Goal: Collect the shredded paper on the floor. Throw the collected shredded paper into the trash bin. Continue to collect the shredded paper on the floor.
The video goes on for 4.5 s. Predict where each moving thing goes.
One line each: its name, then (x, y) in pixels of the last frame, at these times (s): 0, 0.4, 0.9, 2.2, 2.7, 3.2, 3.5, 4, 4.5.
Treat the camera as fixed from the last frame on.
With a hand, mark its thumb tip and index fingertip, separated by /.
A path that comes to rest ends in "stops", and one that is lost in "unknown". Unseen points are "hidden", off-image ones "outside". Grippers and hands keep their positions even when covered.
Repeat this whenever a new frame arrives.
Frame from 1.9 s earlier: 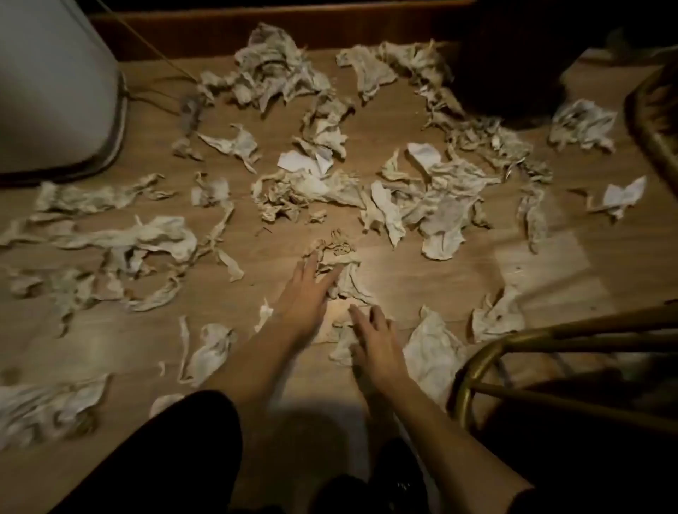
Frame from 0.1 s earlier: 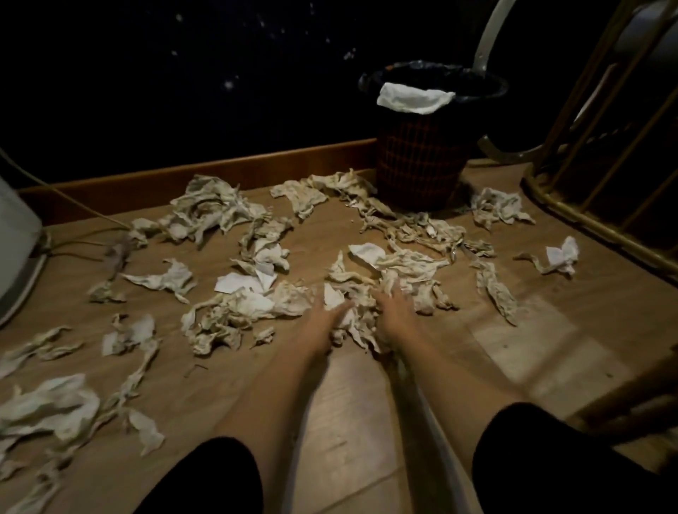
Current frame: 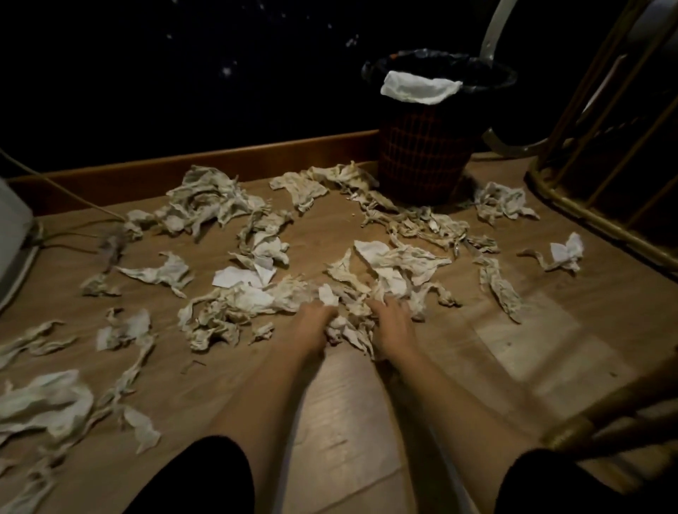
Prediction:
bunch of shredded paper: (352, 318) (268, 376) (216, 434) (433, 12) hidden hidden hidden hidden hidden
white tissue sheet: (420, 88) (420, 88) (420, 88) (420, 88) (420, 88) (436, 74) (448, 90) hidden hidden
left hand: (323, 324)/(340, 315) (189, 398)/(201, 385) (166, 504)/(183, 491) (421, 16)/outside (389, 62)/(395, 50) (397, 117)/(418, 68) (396, 118)/(424, 76) (376, 197)/(382, 179) (399, 310)/(392, 272)
right hand: (383, 323)/(370, 294) (331, 374)/(321, 357) (282, 404)/(267, 398) (452, 10)/(441, 9) (416, 59)/(420, 81) (448, 57)/(451, 62) (476, 76)/(474, 75) (390, 246)/(401, 233) (448, 254)/(443, 248)

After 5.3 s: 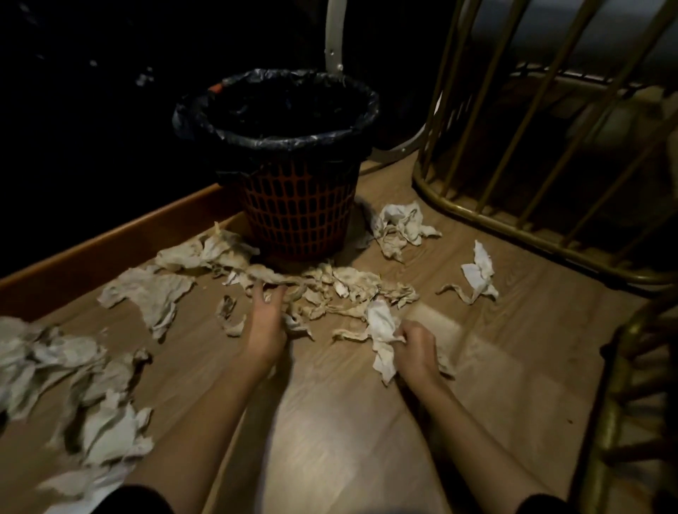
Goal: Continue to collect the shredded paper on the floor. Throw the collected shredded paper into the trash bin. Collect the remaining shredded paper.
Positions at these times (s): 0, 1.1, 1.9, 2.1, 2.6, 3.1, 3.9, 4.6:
bunch of shredded paper: (339, 297) (259, 136) hidden hidden hidden hidden hidden hidden
bunch of shredded paper: (106, 440) (106, 440) (106, 440) (106, 440) (92, 442) (119, 501) outside outside
left hand: (273, 324)/(282, 281) (235, 136)/(244, 129) (248, 267)/(255, 244) (276, 339)/(273, 311) (149, 374)/(156, 373) outside outside outside
right hand: (406, 343)/(397, 342) (277, 141)/(265, 141) (322, 242)/(315, 228) (350, 342)/(341, 321) (234, 347)/(224, 345) (119, 446)/(103, 438) outside outside

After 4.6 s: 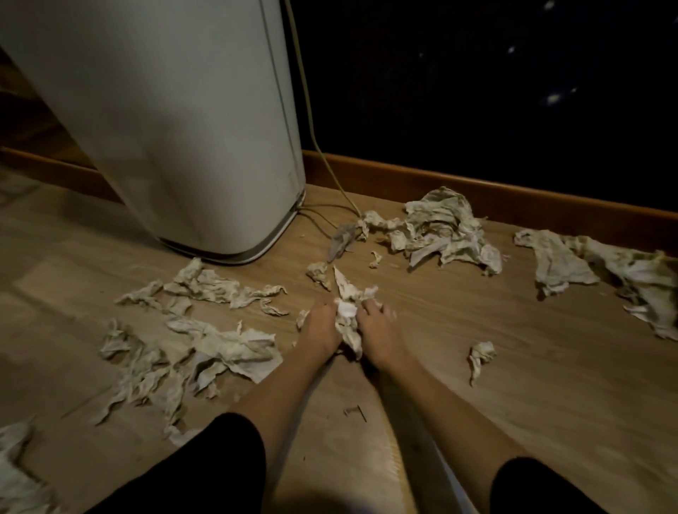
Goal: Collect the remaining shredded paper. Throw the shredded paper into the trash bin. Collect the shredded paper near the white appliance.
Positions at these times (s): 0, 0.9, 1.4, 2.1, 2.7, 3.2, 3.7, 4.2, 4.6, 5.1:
bunch of shredded paper: (346, 316) outside hidden hidden hidden hidden hidden hidden hidden hidden
bunch of shredded paper: (201, 344) (201, 344) (201, 344) (201, 344) (201, 344) (201, 344) (201, 344) (219, 352) (223, 398) (184, 348)
left hand: (340, 319)/(339, 311) outside outside (391, 314)/(403, 299) (323, 289)/(323, 288) (271, 289)/(276, 269) (265, 308)/(275, 302) (162, 357)/(168, 354) (195, 426)/(192, 399) (145, 378)/(129, 352)
right hand: (351, 332)/(352, 305) outside outside (441, 351)/(430, 349) (373, 266)/(368, 267) (333, 254)/(329, 255) (300, 248)/(298, 247) (259, 313)/(254, 316) (228, 387)/(220, 387) (191, 341)/(183, 345)

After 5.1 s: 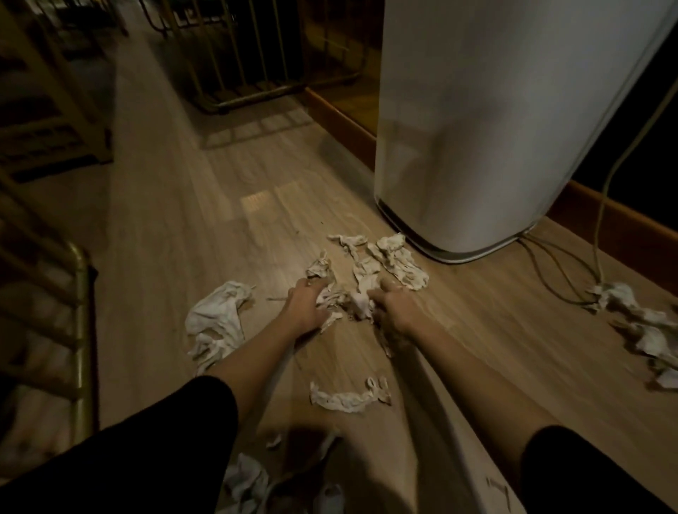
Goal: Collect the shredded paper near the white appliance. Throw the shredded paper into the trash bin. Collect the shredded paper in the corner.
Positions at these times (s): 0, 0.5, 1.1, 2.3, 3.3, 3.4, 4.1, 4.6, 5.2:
bunch of shredded paper: (347, 300) (360, 273) (363, 279) (336, 435) (284, 352) (301, 357) (552, 353) outside hidden
left hand: (329, 311)/(326, 282) (322, 270)/(327, 253) (339, 287)/(344, 276) (292, 496)/(295, 450) (249, 364)/(252, 366) (266, 366)/(273, 368) (522, 346)/(530, 337) outside unknown
right hand: (375, 305)/(367, 304) (389, 273)/(386, 268) (386, 288)/(381, 284) (393, 400)/(381, 395) (329, 350)/(323, 342) (345, 358)/(337, 347) (608, 370)/(606, 360) unknown

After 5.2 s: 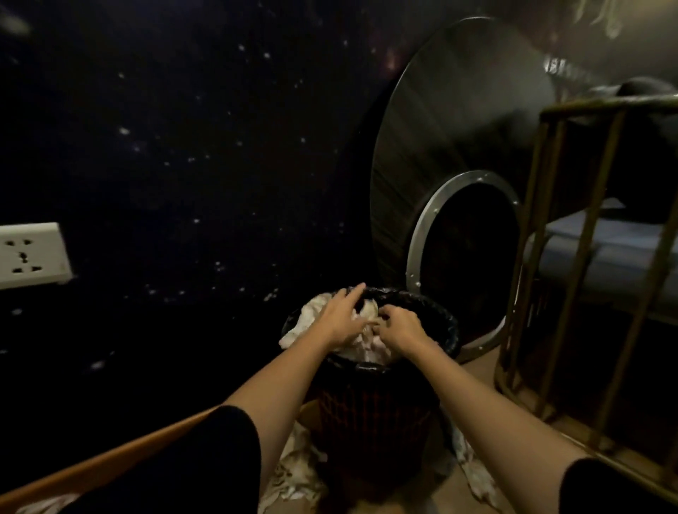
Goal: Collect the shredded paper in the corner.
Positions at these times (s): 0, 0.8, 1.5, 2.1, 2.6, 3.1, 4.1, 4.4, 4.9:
right hand: (373, 325)/(376, 311) outside unknown

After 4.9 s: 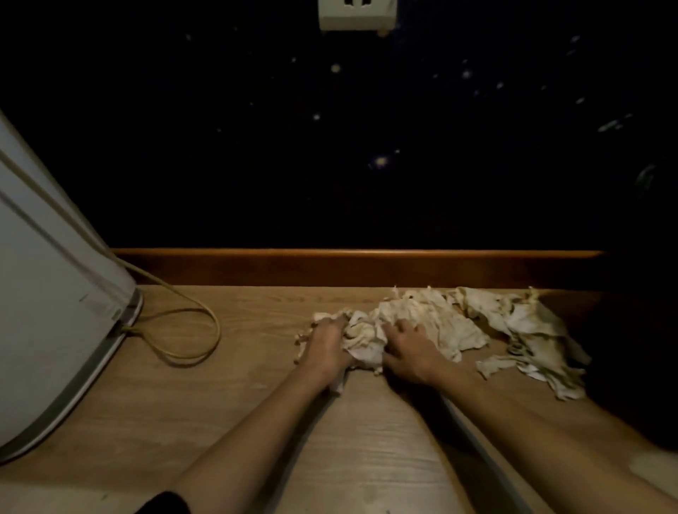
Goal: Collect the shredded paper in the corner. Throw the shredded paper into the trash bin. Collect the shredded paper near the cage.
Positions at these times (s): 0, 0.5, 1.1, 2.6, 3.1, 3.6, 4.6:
bunch of crumpled shredded paper: (366, 337) (434, 314) (471, 334) outside stops
left hand: (356, 354)/(348, 324) (420, 327)/(431, 301) (470, 337)/(466, 319) (519, 254)/(533, 240) (397, 343)/(406, 351) (492, 398)/(503, 393) outside
right hand: (382, 350)/(383, 328) (451, 336)/(448, 321) (493, 347)/(494, 323) outside/(675, 256) (463, 427)/(449, 417) (566, 454)/(560, 443) outside

